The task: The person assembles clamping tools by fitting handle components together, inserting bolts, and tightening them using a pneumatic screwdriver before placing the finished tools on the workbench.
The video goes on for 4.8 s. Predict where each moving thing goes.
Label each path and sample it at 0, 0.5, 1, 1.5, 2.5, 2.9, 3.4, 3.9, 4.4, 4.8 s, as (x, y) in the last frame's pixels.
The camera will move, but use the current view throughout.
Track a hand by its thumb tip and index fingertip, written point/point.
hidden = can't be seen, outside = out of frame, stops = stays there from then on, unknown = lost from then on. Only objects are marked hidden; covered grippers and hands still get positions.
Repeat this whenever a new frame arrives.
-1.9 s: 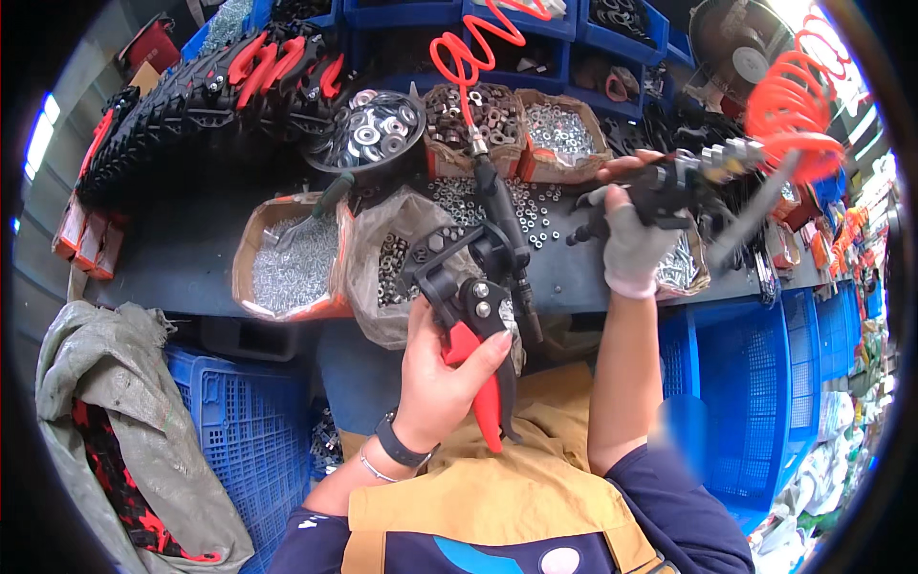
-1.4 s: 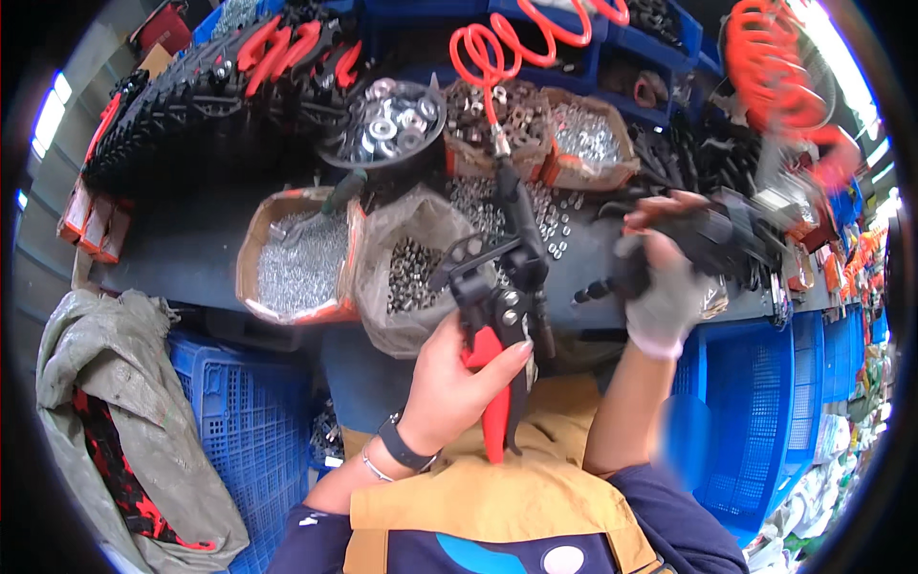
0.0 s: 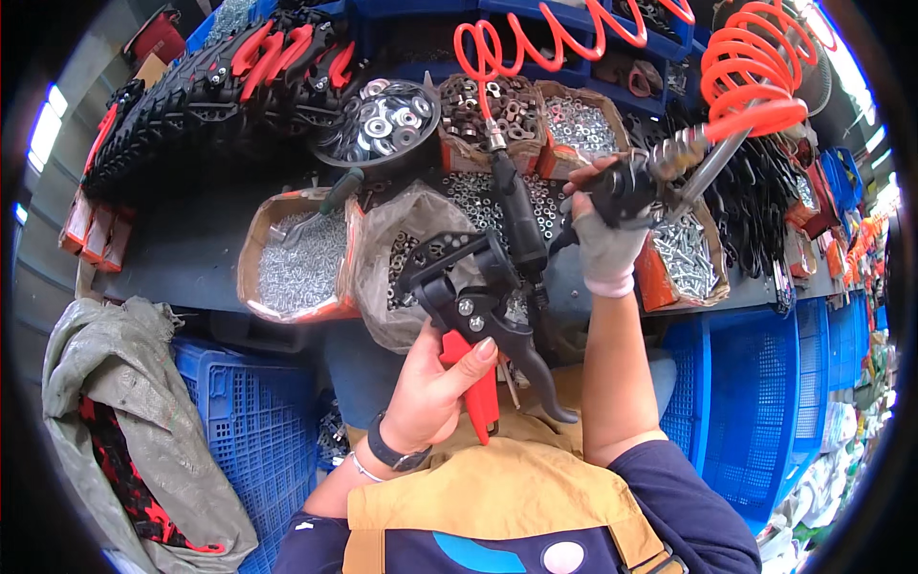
red and black clamping tool: (470, 313) (459, 310) (490, 317) (498, 327) (449, 365) (44, 194) (123, 101) (112, 122) hidden hidden
black pneumatic screwdriver with short bit: (620, 194) (602, 203) stops
black pneumatic screwdriver with long socket: (516, 212) (497, 190) (727, 388) (720, 453) (522, 211) stops
left hand: (488, 341)/(478, 307) (480, 342)/(471, 308) (513, 355)/(492, 313) (519, 356)/(497, 314) (473, 400)/(474, 340) (64, 165)/(57, 162) (134, 110)/(122, 108) (99, 122)/(89, 132) (129, 457)/(117, 449) (127, 458)/(108, 450)
right hand: (577, 197)/(601, 161) (499, 220)/(537, 173) (746, 431)/(826, 247) (715, 489)/(825, 335) (478, 385)/(480, 363) (501, 358)/(492, 336) (519, 363)/(524, 344) (525, 356)/(525, 342) (491, 354)/(492, 341) (556, 315)/(566, 309)

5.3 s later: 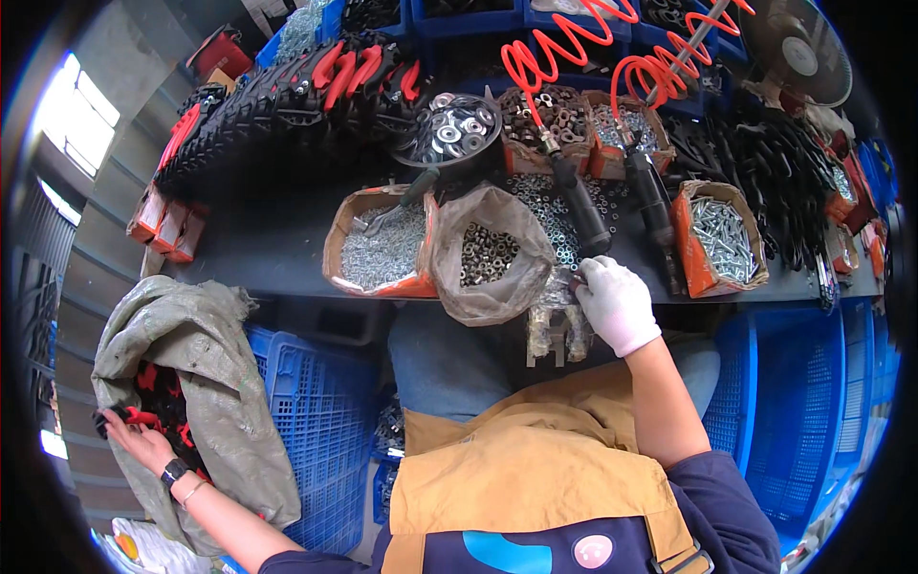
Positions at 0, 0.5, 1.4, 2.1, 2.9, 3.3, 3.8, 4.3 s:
clamping tool body with red handle: (126, 419) (319, 228) (371, 234) (359, 243) stops
curved black lever handle: (581, 280) (606, 265) (466, 211) (478, 304) (508, 312) (513, 310) (509, 302) (505, 295)
small bent metal link: hidden hidden (532, 216) (498, 225) (496, 223) (494, 229) (495, 214) (487, 240)
left hand: (121, 410)/(104, 411) (329, 257)/(308, 238) (422, 229)/(406, 163) (461, 258)/(453, 227) (489, 268)/(492, 240) (487, 270)/(484, 241) (472, 263)/(469, 236) (445, 248)/(456, 222)
right hand: (581, 284)/(587, 275) (614, 269)/(619, 268) (511, 225)/(503, 212) (498, 228)/(494, 217) (482, 245)/(481, 238) (478, 250)/(479, 242) (485, 229)/(485, 225) (480, 253)/(493, 229)

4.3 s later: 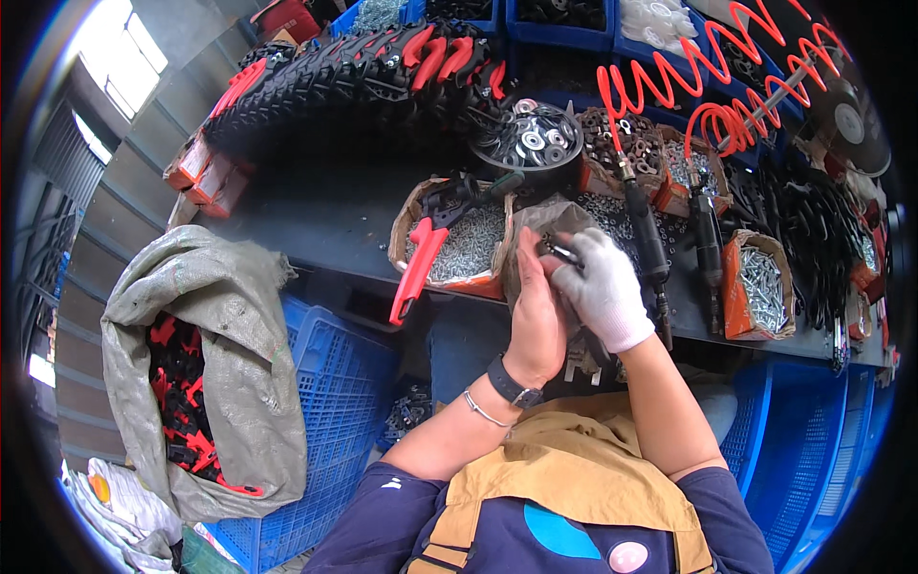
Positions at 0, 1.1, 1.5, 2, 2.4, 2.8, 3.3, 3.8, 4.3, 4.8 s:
clamping tool body with red handle: (432, 232) (432, 232) (432, 232) (423, 250) (491, 241) (628, 326) (644, 332) (673, 334) (678, 339) (678, 356)
curved black lever handle: (571, 309) (611, 309) (613, 315) (625, 316) (620, 348) (662, 375) (671, 383) (693, 382) (702, 390) (695, 405)
silver bolt: hidden hidden hidden hidden hidden hidden hidden (721, 342) (682, 346) (676, 357)
left hand: (524, 253)/(534, 229) (586, 242)/(581, 235) (604, 261)/(601, 241) (483, 206)/(444, 183) (505, 238)/(509, 230) (649, 352)/(640, 315) (670, 344)/(661, 316) (696, 353)/(681, 324) (702, 357)/(692, 328) (687, 346)/(692, 347)
right hand: (555, 264)/(568, 243) (613, 247)/(601, 250) (615, 248)/(600, 253) (626, 253)/(616, 260) (606, 296)/(608, 291) (666, 330)/(648, 318) (772, 295)/(770, 296) (729, 342)/(734, 318) (698, 341)/(684, 324) (753, 280)/(755, 275)

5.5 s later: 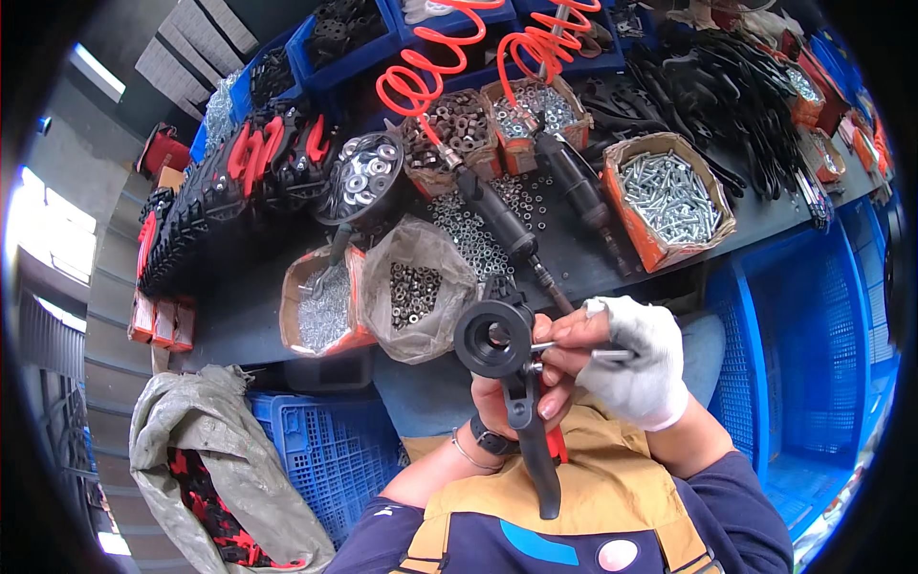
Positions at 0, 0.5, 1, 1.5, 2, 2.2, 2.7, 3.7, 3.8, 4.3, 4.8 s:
black pneumatic screwdriver with short bit: (574, 179) (574, 179) (574, 179) (574, 179) (548, 162) (560, 157) (626, 339) (584, 166) (581, 157) (522, 177) (522, 177)
black pneumatic screwdriver with long socket: (498, 217) (498, 217) (498, 217) (498, 217) (498, 217) (498, 217) (498, 217) (498, 217) (498, 217) (474, 196) (582, 356)
clamping tool body with red handle: (509, 359) (500, 365) (502, 338) (451, 315) (445, 304) (452, 289) (517, 317) (475, 306) (473, 305) (461, 305) (481, 320)
curved black lever handle: (534, 445) (525, 449) (548, 364) (498, 344) (492, 344) (510, 323) (535, 380) (519, 354) (518, 352) (504, 349) (512, 372)
metal hex key: (610, 354) (562, 336) (520, 319) (485, 305) hidden hidden hidden hidden hidden hidden hidden
left hand: (480, 368)/(535, 338) (477, 366)/(529, 346) (484, 362)/(496, 297) (415, 323)/(466, 285) (416, 314)/(469, 277) (455, 297)/(474, 269) (542, 337)/(525, 302) (486, 314)/(488, 304) (485, 313)/(486, 303) (481, 319)/(470, 300) (509, 335)/(485, 304)
right hand: (552, 371)/(555, 330) (563, 359)/(548, 329) (555, 362)/(557, 299) (522, 190)/(507, 169) (573, 190)/(564, 150) (585, 188)/(581, 133) (622, 403)/(698, 212) (557, 182)/(567, 140) (556, 176)/(565, 136) (480, 229)/(492, 172) (579, 390)/(622, 197)

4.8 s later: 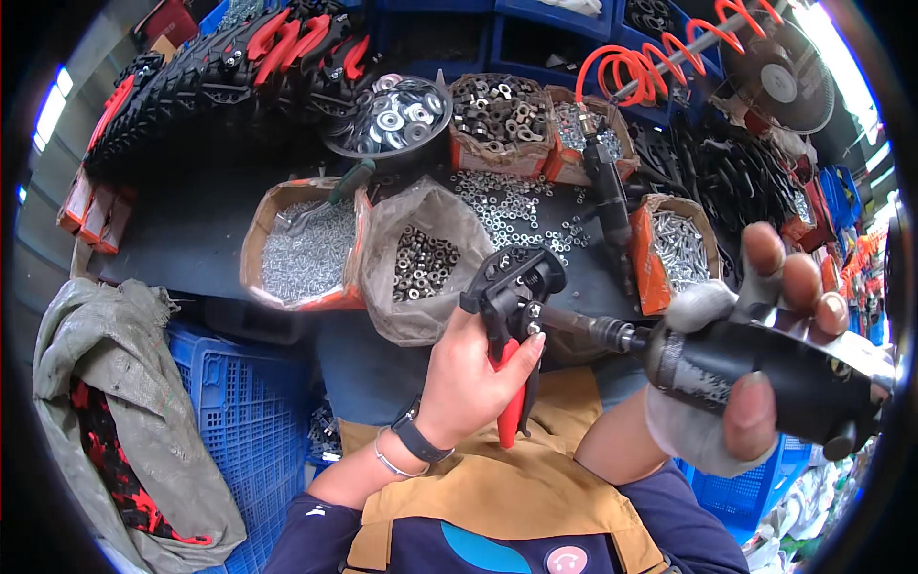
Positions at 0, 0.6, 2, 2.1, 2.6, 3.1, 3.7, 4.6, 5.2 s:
black pneumatic screwdriver with short bit: (607, 194) (607, 194) (605, 174) (600, 171) (747, 377) (734, 403) (643, 208) (610, 202) (610, 202)
black pneumatic screwdriver with long socket: (753, 380) (669, 182) (541, 226) (541, 226) (541, 226) (541, 226) (541, 226) (521, 193) (740, 407)
clamping tool body with red handle: (514, 319) (464, 307) (437, 300) (466, 292) (534, 320) (546, 324) (489, 298) (484, 299) (500, 315)
curved black lever handle: (532, 380) (518, 354) (492, 370) (512, 366) (538, 392) (561, 407) (548, 347) (528, 371) (517, 391)
metal hex key: hidden hidden (482, 286) (534, 364) hidden hidden (526, 380) hidden hidden
left hand: (538, 342)/(518, 302) (489, 323)/(476, 283) (428, 331)/(481, 267) (456, 300)/(500, 268) (554, 355)/(537, 313) (576, 368)/(560, 332) (512, 324)/(506, 299) (512, 326)/(505, 294) (526, 357)/(509, 314)
right hand: (735, 407)/(814, 288) (605, 194)/(628, 155) (605, 209)/(629, 170) (602, 207)/(626, 153) (735, 401)/(802, 286) (676, 424)/(777, 323) (598, 213)/(620, 181) (519, 223)/(545, 187) (766, 430)/(819, 300)

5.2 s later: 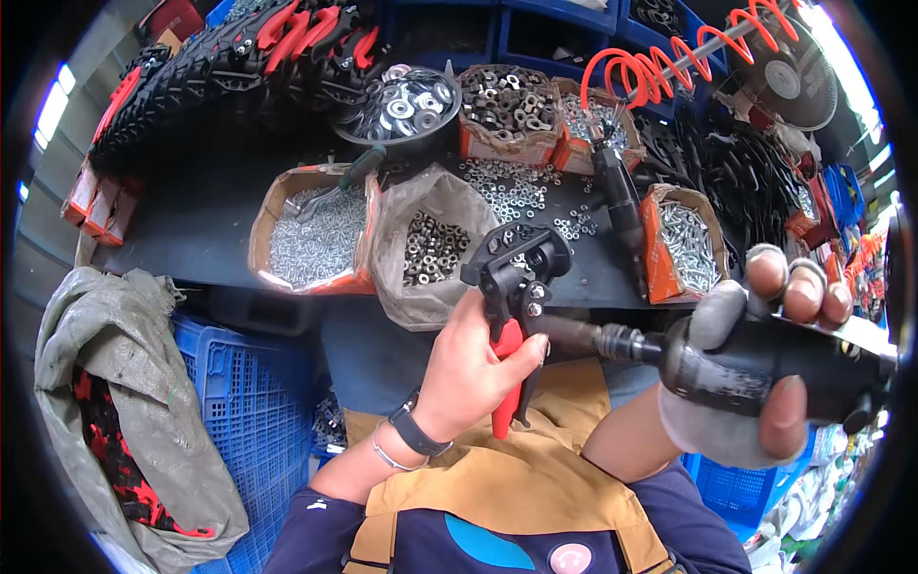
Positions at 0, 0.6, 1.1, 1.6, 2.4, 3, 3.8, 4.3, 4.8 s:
black pneumatic screwdriver with long socket: (760, 370) (743, 413) (544, 167) (537, 202) stops
clamping tool body with red handle: (514, 298) (530, 310) (455, 307) (466, 316) (133, 65) (116, 97) hidden hidden hidden
curved black lever handle: (529, 376) (548, 391) (492, 394) hidden hidden hidden hidden hidden hidden
left hand: (538, 342)/(521, 298) (555, 351)/(534, 305) (447, 335)/(477, 297) (495, 360)/(503, 310) (154, 66)/(141, 67) (161, 62)/(158, 67) (136, 476)/(127, 489) unknown
right hand: (782, 405)/(827, 277) (725, 471)/(812, 342) (525, 193)/(567, 157) (502, 357)/(515, 335) (516, 336)/(519, 320) (512, 316)/(516, 301) (515, 337)/(510, 317) (687, 236)/(689, 234) (700, 223)/(705, 220)

